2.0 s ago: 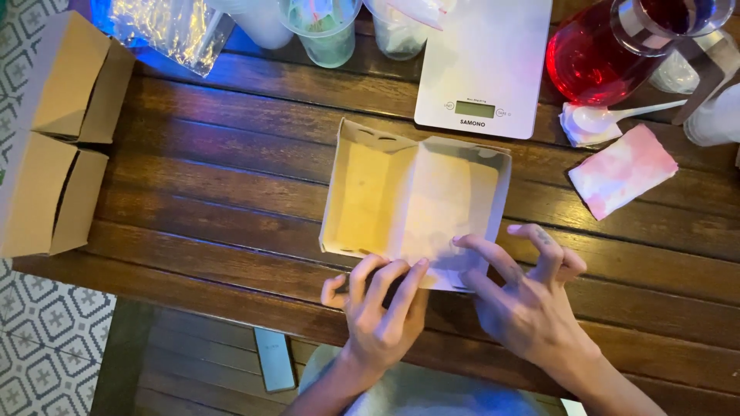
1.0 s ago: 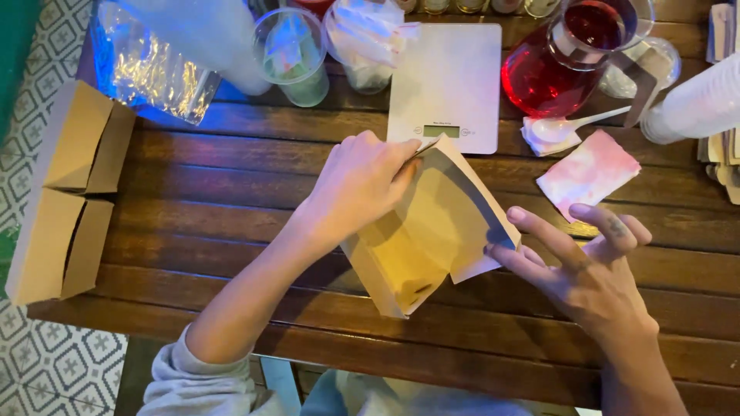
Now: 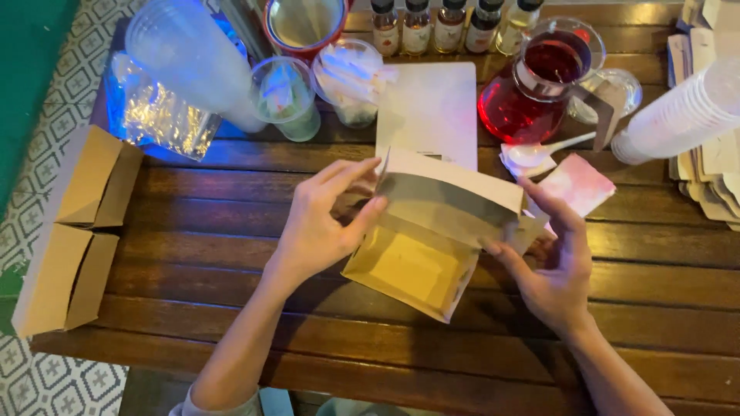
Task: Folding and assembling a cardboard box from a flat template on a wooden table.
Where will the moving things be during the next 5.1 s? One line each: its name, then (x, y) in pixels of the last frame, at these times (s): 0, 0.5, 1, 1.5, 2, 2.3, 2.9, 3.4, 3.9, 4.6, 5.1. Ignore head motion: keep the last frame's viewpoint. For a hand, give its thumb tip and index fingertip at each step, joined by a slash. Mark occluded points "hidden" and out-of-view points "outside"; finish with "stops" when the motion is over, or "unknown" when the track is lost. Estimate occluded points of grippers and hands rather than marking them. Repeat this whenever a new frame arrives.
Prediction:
brown cardboard takeaway box: (434, 231) (426, 248) (433, 264) (426, 254) (431, 238) (430, 241) (431, 243) (429, 243) (427, 249) (424, 251) (420, 249)
left hand: (383, 198)/(381, 161) (370, 242)/(366, 171) (426, 277)/(412, 259) (486, 243)/(484, 249) (488, 238)/(481, 241) (486, 245)/(478, 237) (490, 255)/(482, 250) (490, 254)/(484, 245) (492, 261)/(480, 247) (479, 254)/(470, 241) (489, 252)/(475, 243)
right hand: (491, 251)/(537, 193) (516, 246)/(545, 193) (514, 253)/(553, 206) (515, 272)/(532, 236) (515, 257)/(508, 256) (518, 253)/(511, 258) (510, 262)/(507, 253) (508, 255)/(503, 250) (502, 257)/(507, 255) (506, 262)/(505, 261) (492, 267)/(496, 263)

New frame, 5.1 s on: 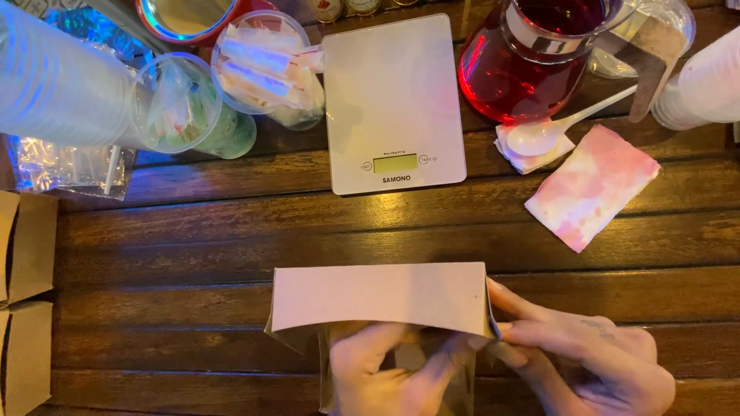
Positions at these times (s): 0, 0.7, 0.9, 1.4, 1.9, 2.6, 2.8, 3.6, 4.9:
left hand: (486, 325)/(465, 303) (487, 342)/(469, 323) (483, 342)/(477, 324) (481, 338)/(481, 329) (483, 338)/(482, 333) (492, 345)/(486, 338) (490, 343)/(481, 334) (488, 340)/(479, 329) (489, 341)/(474, 328)
right hand: (494, 333)/(498, 328) (480, 350)/(502, 313) (473, 361)/(500, 317) (487, 353)/(496, 323) (499, 347)/(488, 324) (502, 349)/(501, 321) (498, 354)/(498, 316) (498, 331)/(499, 317) (497, 334)/(496, 312)

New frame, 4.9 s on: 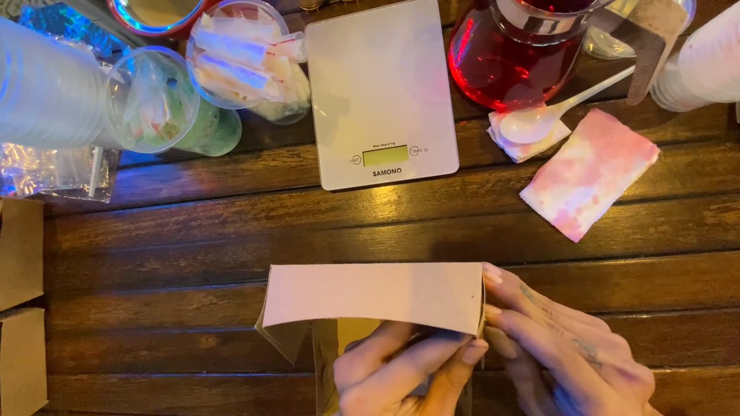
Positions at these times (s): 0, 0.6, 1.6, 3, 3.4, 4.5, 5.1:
brown cardboard takeaway box: (379, 317) (379, 311) (373, 309) (388, 346) (415, 373) (396, 351) (390, 354)
left hand: (482, 338)/(468, 324) (475, 329)/(467, 318) (463, 334)/(461, 328) (298, 364)/(270, 289) outside/(285, 369) (289, 383)/(292, 354) (295, 409)/(315, 408)
right hand: (492, 329)/(490, 307) (497, 332)/(479, 302) (491, 348)/(469, 318) (500, 300)/(512, 261) (507, 301)/(554, 275) (498, 350)/(533, 289) (490, 371)/(515, 361)

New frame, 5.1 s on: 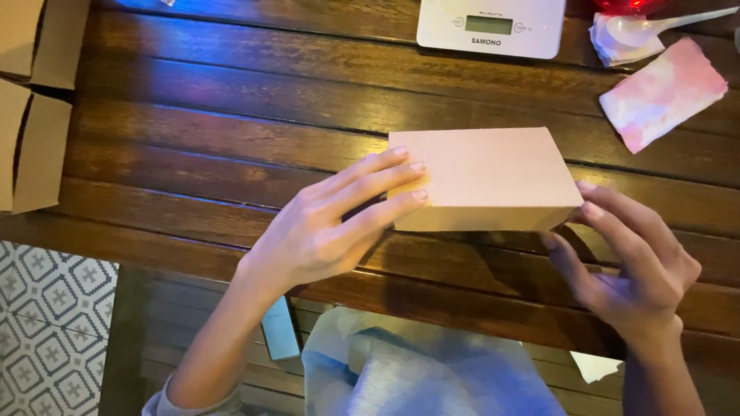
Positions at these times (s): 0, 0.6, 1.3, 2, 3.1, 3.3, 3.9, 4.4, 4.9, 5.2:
brown cardboard takeaway box: (480, 179) (469, 181) (303, 187) (164, 175) (43, 162) (41, 161) (39, 165) (40, 165) (54, 116) (47, 125)
left hand: (384, 205)/(417, 195) (386, 230)/(411, 211) (266, 273)/(242, 258) (157, 253)/(111, 242) (90, 228)/(20, 237) (86, 227)/(18, 236) (86, 229)/(21, 241) (82, 230)/(21, 242) (89, 179)/(10, 182) (70, 201)/(4, 202)
right hand: (548, 227)/(587, 207) (533, 251)/(580, 210) (410, 195)/(409, 153) (246, 143)/(237, 123) (65, 94)/(81, 82) (60, 89)/(77, 83) (60, 93)/(72, 85) (59, 92)/(77, 85) (78, 26)/(101, 27) (94, 58)/(101, 32)

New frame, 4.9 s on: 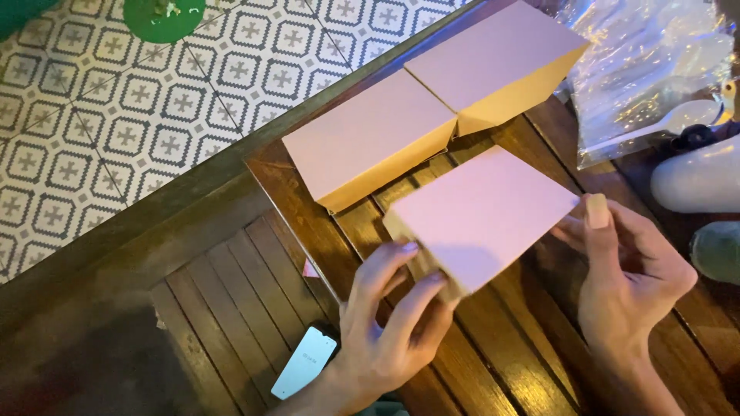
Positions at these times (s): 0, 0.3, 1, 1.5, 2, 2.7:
brown cardboard takeaway box: (480, 220) (470, 224) (485, 213) (535, 191) (558, 162) (548, 150)
left hand: (449, 286)/(430, 271) (433, 306)/(408, 281) (431, 289)/(421, 258) (467, 265)/(477, 234) (499, 233)/(508, 197) (487, 219)/(499, 183)
right hand: (596, 206)/(587, 200) (564, 220)/(581, 201) (576, 229)/(581, 213) (644, 226)/(621, 208) (656, 191)/(637, 171) (639, 186)/(625, 164)

